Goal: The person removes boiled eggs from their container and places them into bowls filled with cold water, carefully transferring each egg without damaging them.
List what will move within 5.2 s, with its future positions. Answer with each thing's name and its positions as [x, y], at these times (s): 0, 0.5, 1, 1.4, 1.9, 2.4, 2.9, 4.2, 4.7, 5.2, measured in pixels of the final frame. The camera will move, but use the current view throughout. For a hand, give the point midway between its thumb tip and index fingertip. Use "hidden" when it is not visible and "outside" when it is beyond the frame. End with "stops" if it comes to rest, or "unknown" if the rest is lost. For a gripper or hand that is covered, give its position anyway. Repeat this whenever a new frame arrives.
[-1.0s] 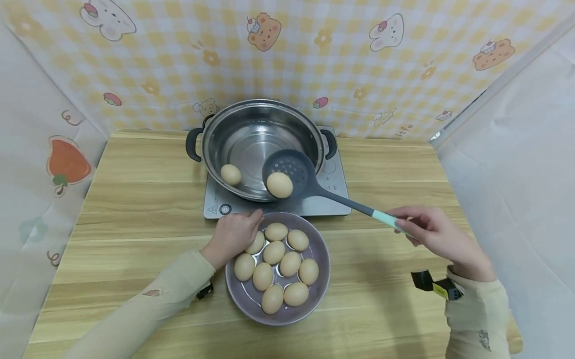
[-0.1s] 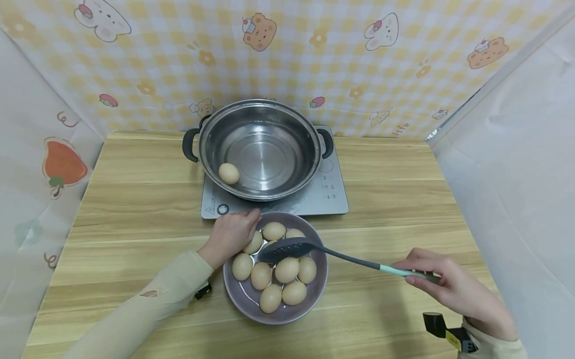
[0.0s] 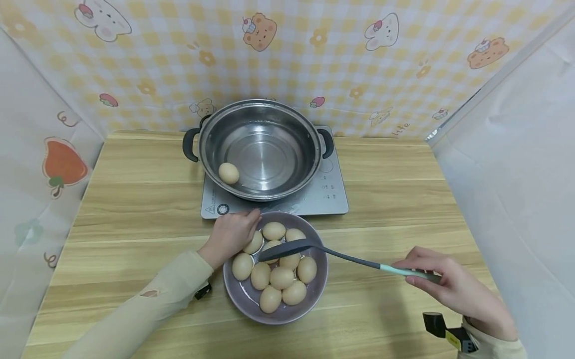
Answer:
gray slotted spoon with mint handle: [317, 246] [314, 216] [278, 155] [262, 165] [264, 181] [270, 182] [304, 195] [324, 221] [368, 166] [356, 161]
light brown egg: [229, 174] [229, 174] [229, 174] [229, 174] [239, 181] [239, 176] [270, 194] [281, 257] stops
right hand: [400, 277] [393, 253] [338, 203] [314, 204] [314, 216] [323, 214] [377, 240] [398, 273] [391, 221] [369, 195]

